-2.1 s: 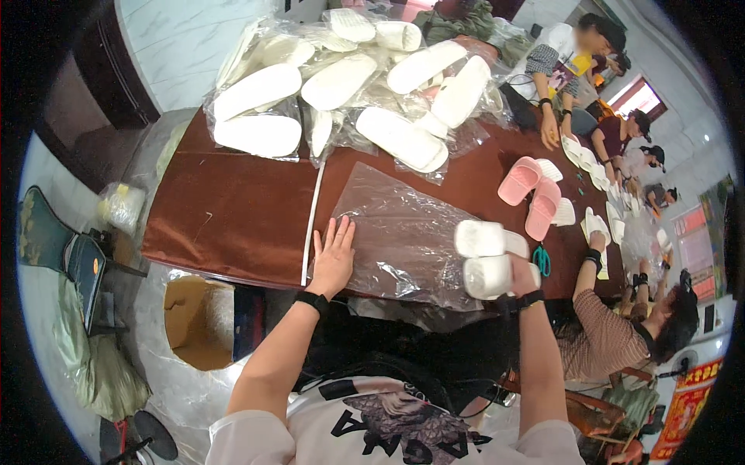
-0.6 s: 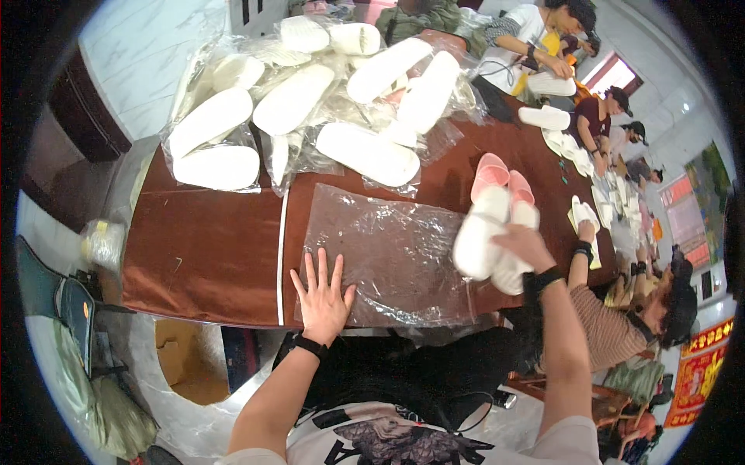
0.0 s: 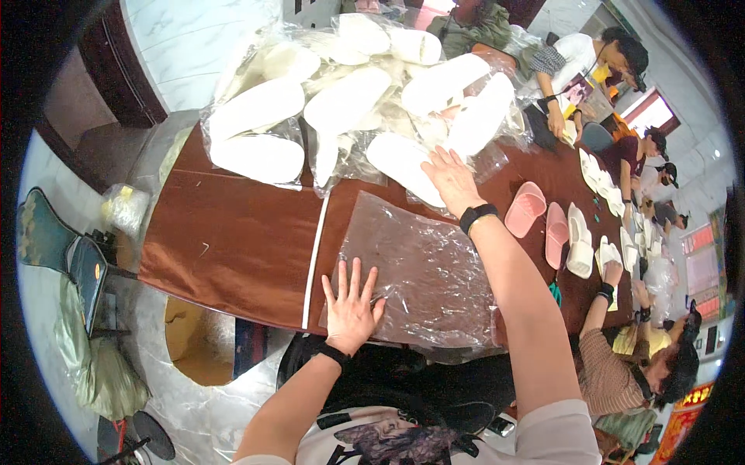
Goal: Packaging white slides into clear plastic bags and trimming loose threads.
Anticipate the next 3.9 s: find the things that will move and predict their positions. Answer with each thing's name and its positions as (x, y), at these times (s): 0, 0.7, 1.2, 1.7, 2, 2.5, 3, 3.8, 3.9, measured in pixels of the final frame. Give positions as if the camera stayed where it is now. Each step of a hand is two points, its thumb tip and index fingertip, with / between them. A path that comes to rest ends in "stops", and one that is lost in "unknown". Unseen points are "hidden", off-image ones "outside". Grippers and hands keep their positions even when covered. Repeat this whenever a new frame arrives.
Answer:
pair of white slides: (405, 166) (532, 278) (417, 274) (420, 271) (420, 271) (423, 273) (501, 307) (613, 366) (613, 363)
clear plastic bag: (419, 273) (419, 273) (419, 273) (419, 273) (419, 273) (419, 273) (419, 273) (478, 328) (479, 328)
clear plastic bag: (407, 171) (536, 280) (435, 276) (427, 276) (427, 276) (427, 276) (502, 301) (625, 343) (625, 341)
left hand: (383, 301)/(374, 269) (380, 298)/(371, 266) (367, 293)/(361, 263) (356, 289)/(358, 274) (354, 292)/(350, 271) (345, 287)/(340, 268) (364, 295)/(358, 270) (437, 283)/(463, 285) (442, 278)/(466, 275)
right hand: (439, 174)/(427, 163) (594, 254)/(596, 258) (467, 263)/(467, 262) (498, 286)/(503, 280) (487, 293)/(487, 284) (492, 288)/(492, 287) (564, 292)/(565, 285) (666, 319)/(670, 312) (665, 319)/(668, 312)

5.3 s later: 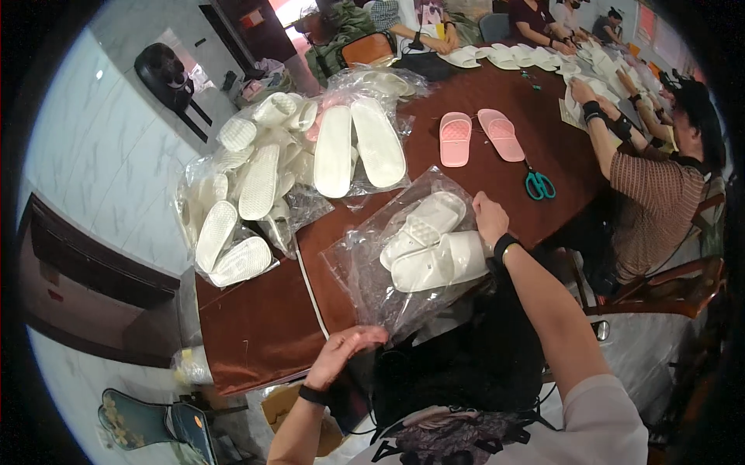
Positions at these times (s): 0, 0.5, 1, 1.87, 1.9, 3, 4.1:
pair of white slides: (433, 244) (430, 245) (421, 252) (405, 269) (405, 268) (410, 264) (378, 295)
clear plastic bag: (419, 253) (418, 254) (420, 254) (402, 260) (402, 259) (417, 253) (413, 246)
left hand: (365, 334)/(373, 326) (386, 264)/(387, 267) (390, 270)/(384, 254) (317, 246)/(326, 253) (315, 247)/(324, 253) (402, 277)/(403, 244) (370, 305)/(371, 291)
right hand: (479, 199)/(481, 198) (465, 209)/(469, 206) (466, 208)/(467, 204) (430, 183)/(433, 184) (432, 180)/(433, 181) (440, 227)/(437, 205) (436, 234)/(433, 210)

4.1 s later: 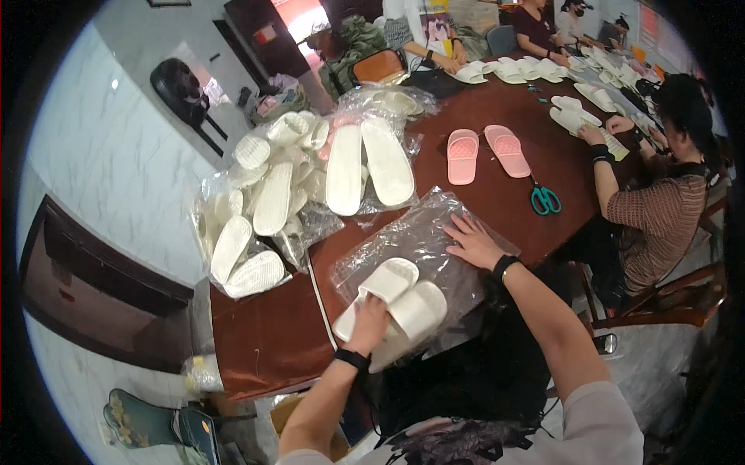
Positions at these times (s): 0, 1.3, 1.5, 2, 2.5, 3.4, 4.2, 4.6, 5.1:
pair of white slides: (392, 308) (508, 114) stops
clear plastic bag: (425, 262) (427, 278) stops
pink slide: (462, 156) (462, 156) (461, 155) (466, 160) (466, 165) (485, 165) stops
teal-handled scissors: (542, 198) (542, 198) (542, 198) (544, 202) (534, 186) (477, 196) (465, 240) (447, 266) (494, 220)
left hand: (384, 318)/(385, 304) (483, 158)/(483, 144) (475, 151)/(472, 150) (479, 151)/(480, 156) (475, 152)/(477, 153) (426, 80)/(428, 82) (234, 414)/(240, 411) (273, 447)/(266, 446) (320, 286)/(315, 273)
right hand: (450, 251)/(446, 227) (462, 286)/(457, 282) (496, 231)/(495, 228) (545, 211)/(552, 203) (528, 199)/(540, 180) (480, 202)/(482, 200) (466, 239)/(462, 218) (456, 263)/(452, 246) (503, 213)/(507, 214)

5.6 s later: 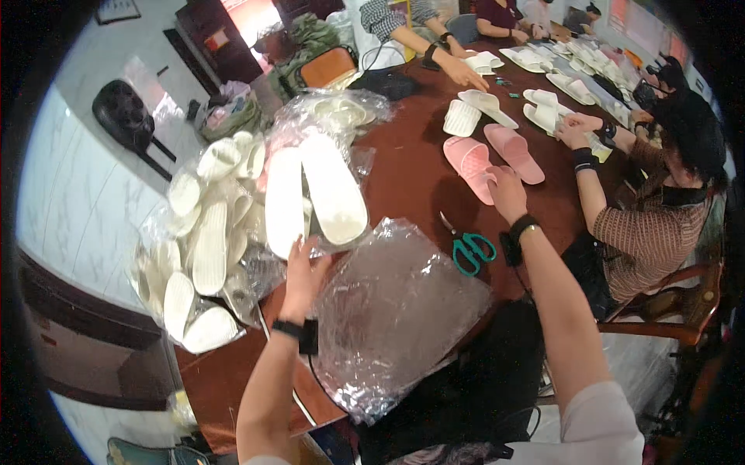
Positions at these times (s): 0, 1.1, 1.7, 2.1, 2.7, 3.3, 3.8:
pair of cream-white slides: (312, 195) (304, 196) (292, 229) (264, 291) (355, 374) (354, 348) (366, 341)
clear plastic bag: (315, 200) (309, 199) (293, 230) (261, 279) (377, 327) (367, 324) (382, 312)
pink slide: (471, 166) (487, 155) stops
left hand: (327, 258)/(314, 238) (294, 248)/(283, 217) (229, 257)/(237, 242) (154, 303)/(167, 281) (292, 386)/(286, 378) (279, 372)/(273, 363) (364, 362)/(346, 335)
right hand: (490, 181)/(490, 170) (419, 207)/(413, 197) (344, 259)/(329, 214) (325, 304)/(322, 269) (454, 303)/(453, 292) (433, 262)/(439, 258) (443, 276)/(451, 271)

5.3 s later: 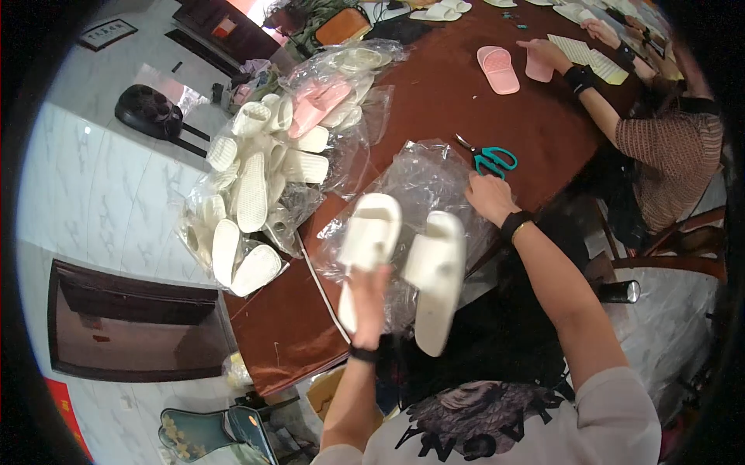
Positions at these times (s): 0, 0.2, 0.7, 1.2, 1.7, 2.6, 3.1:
pair of cream-white slides: (403, 272) (421, 265) (418, 264) (404, 268) stops
teal-handled scissors: (490, 157) (490, 157) (490, 157) (486, 164) (483, 185) (420, 301) (468, 237)
left hand: (383, 271)/(368, 257) (420, 270)/(391, 256) (412, 270)/(385, 258) (412, 282)/(411, 270) (405, 282)/(404, 273) (400, 277)/(396, 273) (297, 298)/(297, 294)
right hand: (471, 189)/(480, 188) (473, 164)/(484, 166) (459, 126)/(464, 126) (502, 166)/(498, 147) (491, 174)/(486, 173) (417, 288)/(424, 296) (467, 230)/(465, 208)

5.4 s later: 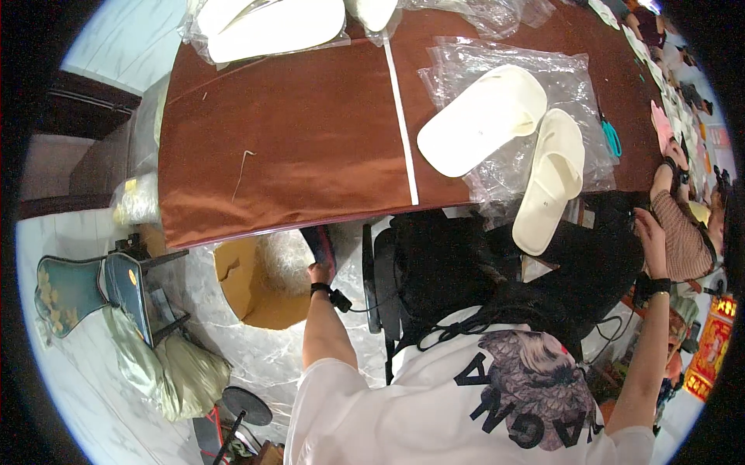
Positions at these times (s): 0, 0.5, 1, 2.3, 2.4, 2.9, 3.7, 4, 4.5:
pair of cream-white slides: (517, 150) (517, 150) (521, 148) (621, 96) (634, 98) (666, 110) stops
clear plastic bag: (521, 122) (521, 122) (521, 122) (521, 122) (521, 122) (537, 104) (533, 116) (525, 122) (537, 123)
open cardboard box: (274, 277) (321, 273) stops
left hand: (335, 258)/(334, 256) (344, 249)/(343, 248) (449, 146)/(443, 115) (555, 197)/(564, 160) (547, 208)/(563, 171) (483, 205)/(500, 171) (515, 172)/(520, 163) (443, 177)/(442, 168) (392, 162)/(389, 126)
right hand: (641, 223)/(640, 212) (619, 186)/(616, 174) (569, 173)/(570, 142) (640, 168)/(631, 160) (651, 166)/(644, 156) (594, 125)/(599, 116) (591, 144)/(591, 133) (592, 151)/(594, 135) (599, 148)/(595, 130)

